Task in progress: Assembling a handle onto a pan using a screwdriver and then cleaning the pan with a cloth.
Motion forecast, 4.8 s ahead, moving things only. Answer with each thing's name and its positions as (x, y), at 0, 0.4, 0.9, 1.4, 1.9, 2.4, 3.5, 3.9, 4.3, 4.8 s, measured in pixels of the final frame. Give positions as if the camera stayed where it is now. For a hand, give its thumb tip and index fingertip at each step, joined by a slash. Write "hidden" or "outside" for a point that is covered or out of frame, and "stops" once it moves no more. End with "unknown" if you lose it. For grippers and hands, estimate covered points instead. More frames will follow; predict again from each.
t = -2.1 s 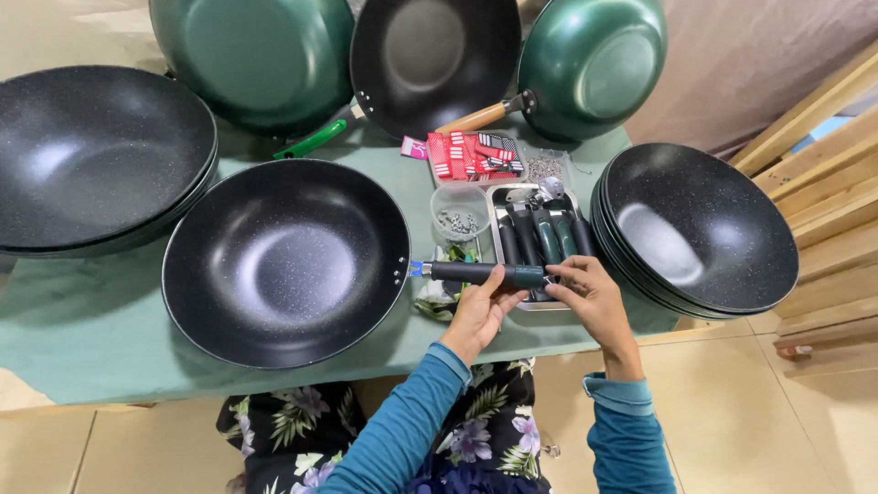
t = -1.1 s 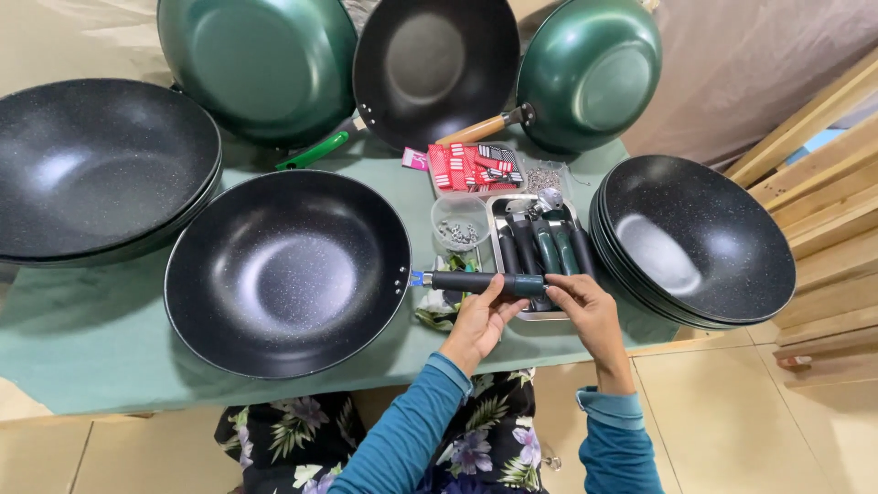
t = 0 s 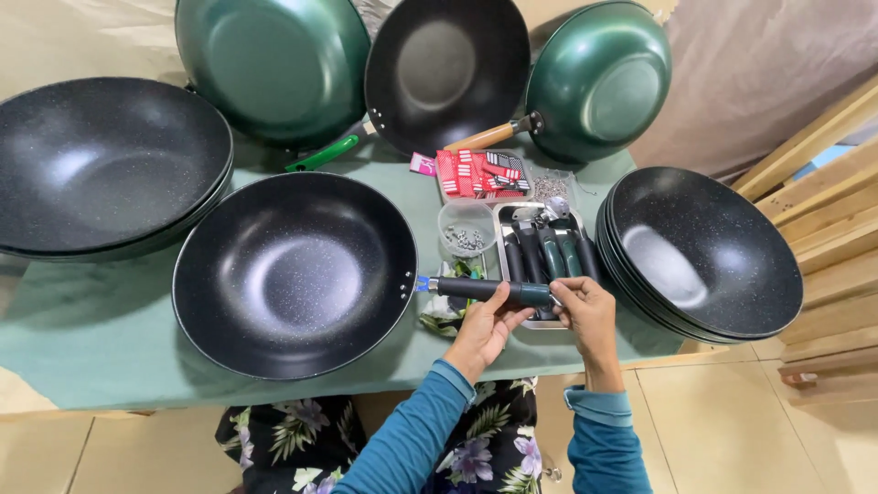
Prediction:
right hand: (556, 285)/(557, 282) (559, 297)/(555, 286) (556, 285)/(555, 285) (562, 285)/(555, 309) (560, 299)/(557, 305) (554, 288)/(555, 287) (552, 298)/(550, 296) (551, 285)/(551, 298) (548, 301)/(548, 294) (550, 284)/(555, 304)

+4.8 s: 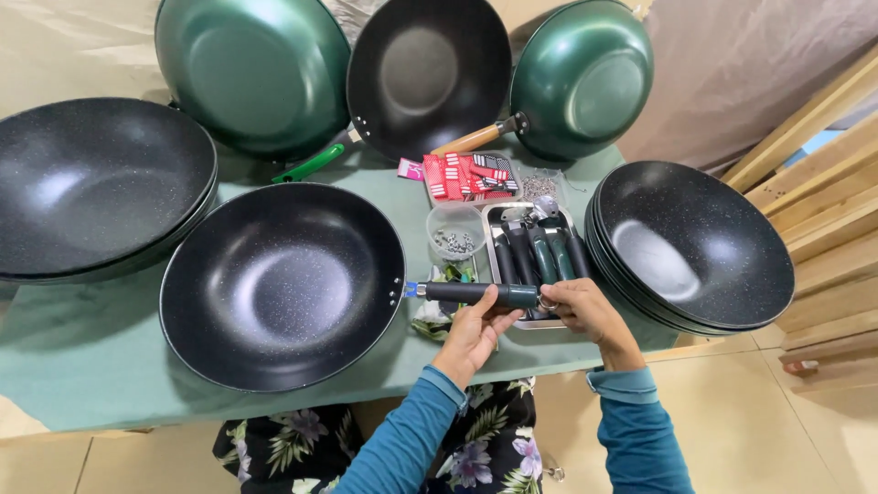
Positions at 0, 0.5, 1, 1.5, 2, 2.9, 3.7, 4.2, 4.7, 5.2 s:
right hand: (547, 287)/(552, 307) (545, 283)/(540, 288) (542, 300)/(537, 290) (539, 280)/(551, 309) (543, 298)/(538, 290) (542, 280)/(541, 286) (541, 291)/(542, 305) (537, 281)/(546, 307) (543, 306)/(538, 288) (542, 289)/(545, 306)

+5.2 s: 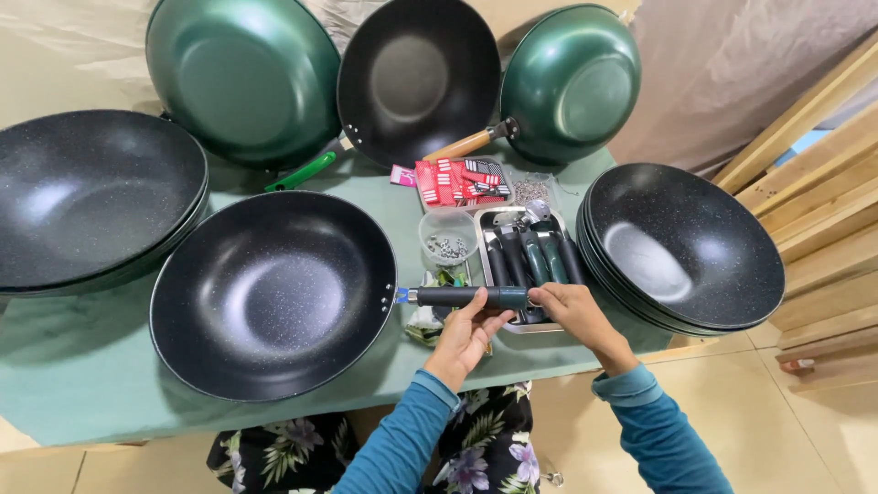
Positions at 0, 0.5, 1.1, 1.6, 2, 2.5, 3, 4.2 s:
right hand: (534, 292)/(537, 309) (530, 286)/(537, 309) (529, 310)/(528, 290) (530, 297)/(537, 309) (526, 285)/(539, 306) (530, 309)/(525, 288) (534, 295)/(529, 301) (530, 287)/(536, 314)

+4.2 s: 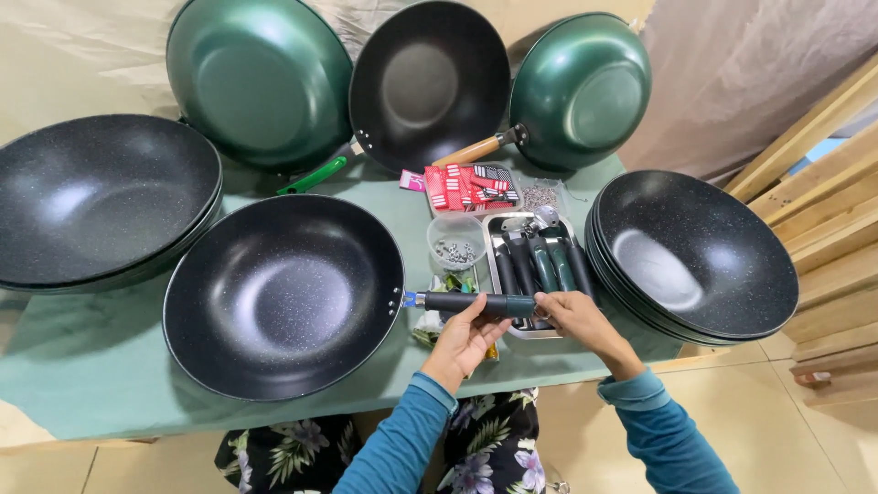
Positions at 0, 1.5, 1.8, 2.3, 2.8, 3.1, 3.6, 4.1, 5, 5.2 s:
right hand: (537, 294)/(543, 321) (539, 317)/(536, 294) (540, 315)/(535, 295) (538, 309)/(534, 300) (538, 301)/(533, 300) (539, 305)/(533, 308) (537, 295)/(536, 300) (536, 287)/(544, 316) (533, 310)/(529, 288) (532, 316)/(526, 286)

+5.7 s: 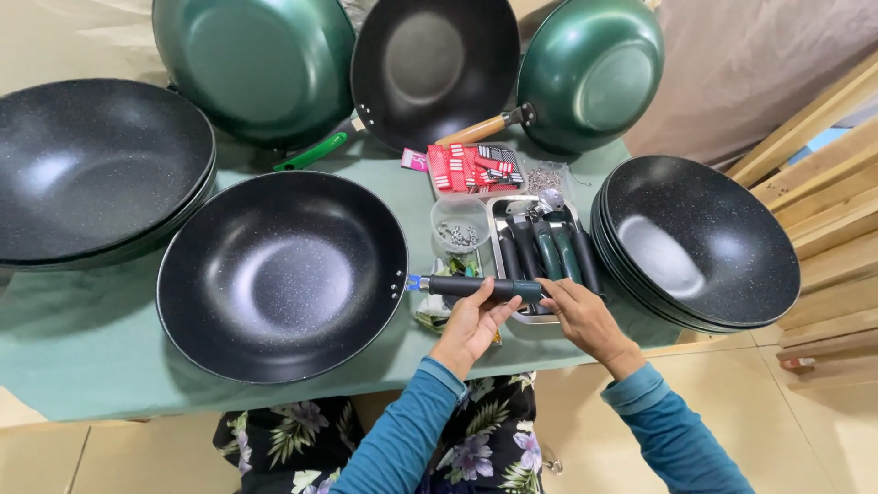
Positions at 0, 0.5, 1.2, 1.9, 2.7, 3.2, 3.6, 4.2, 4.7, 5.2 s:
black and white striped tag: hidden hidden hidden hidden hidden hidden hidden (487, 150) (481, 166) (480, 171)
small metal bead chain: hidden hidden hidden hidden (548, 156) (515, 147) (499, 159) hidden hidden hidden
left hand: (488, 276)/(491, 287) (507, 304)/(528, 318) (517, 202)/(524, 195) (526, 208)/(522, 201) (520, 179)/(526, 179) (519, 154)/(522, 143) (447, 175)/(453, 170) (455, 180)/(460, 176) stops
right hand: (539, 302)/(537, 278) (541, 283)/(535, 267) (541, 185)/(539, 186) (539, 188)/(541, 188) (553, 146)/(557, 159) (515, 140)/(515, 148) (504, 159)/(495, 156) (489, 162)/(497, 149) (489, 174)/(489, 148) (490, 174)/(483, 160)

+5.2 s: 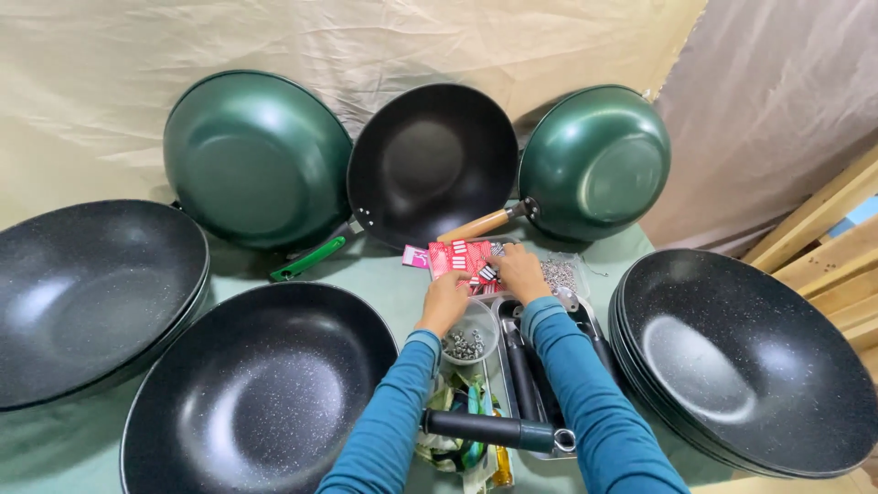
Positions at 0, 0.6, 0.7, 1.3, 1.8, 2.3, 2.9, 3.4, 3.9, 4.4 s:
black and white striped tag: (490, 272) (482, 283) (476, 304) outside outside outside outside outside stops
left hand: (464, 287)/(470, 278) (476, 302)/(470, 280) (485, 316)/(479, 296) outside outside outside outside outside outside outside
right hand: (500, 274)/(491, 261) (497, 276)/(499, 273) (491, 300)/(493, 298) outside outside outside outside outside outside outside

